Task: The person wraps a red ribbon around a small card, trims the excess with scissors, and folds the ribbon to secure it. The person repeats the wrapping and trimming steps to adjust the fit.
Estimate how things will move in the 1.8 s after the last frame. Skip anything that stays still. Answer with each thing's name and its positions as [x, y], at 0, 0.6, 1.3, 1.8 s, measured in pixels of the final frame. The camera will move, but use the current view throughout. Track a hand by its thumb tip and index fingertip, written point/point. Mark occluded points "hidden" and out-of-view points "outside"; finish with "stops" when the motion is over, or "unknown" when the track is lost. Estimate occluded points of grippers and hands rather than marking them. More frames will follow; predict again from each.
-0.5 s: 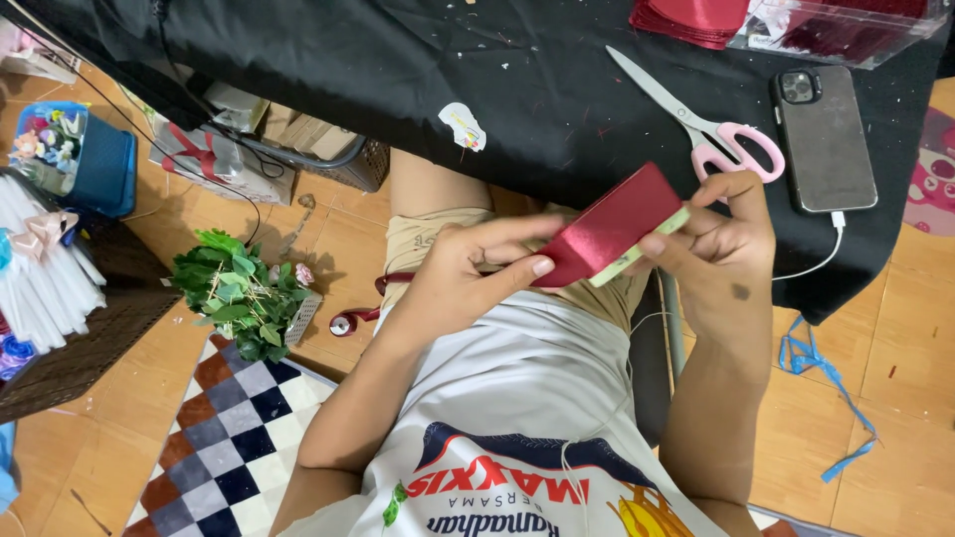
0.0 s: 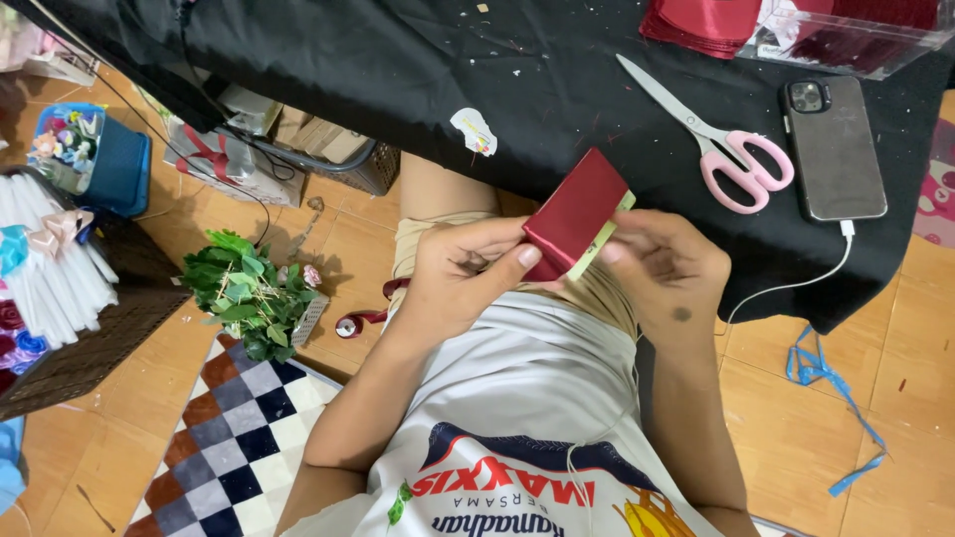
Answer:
red satin ribbon: [575, 212] [600, 199] [630, 205] [618, 189]
small pale green card: [597, 239] [630, 211] [644, 205] [644, 207]
left hand: [548, 258]/[563, 225] [551, 254]/[565, 261] [553, 255]/[550, 280] [566, 246]/[577, 253]
right hand: [599, 243]/[615, 212] [618, 225]/[621, 223] [656, 221]/[655, 208] [639, 226]/[640, 220]

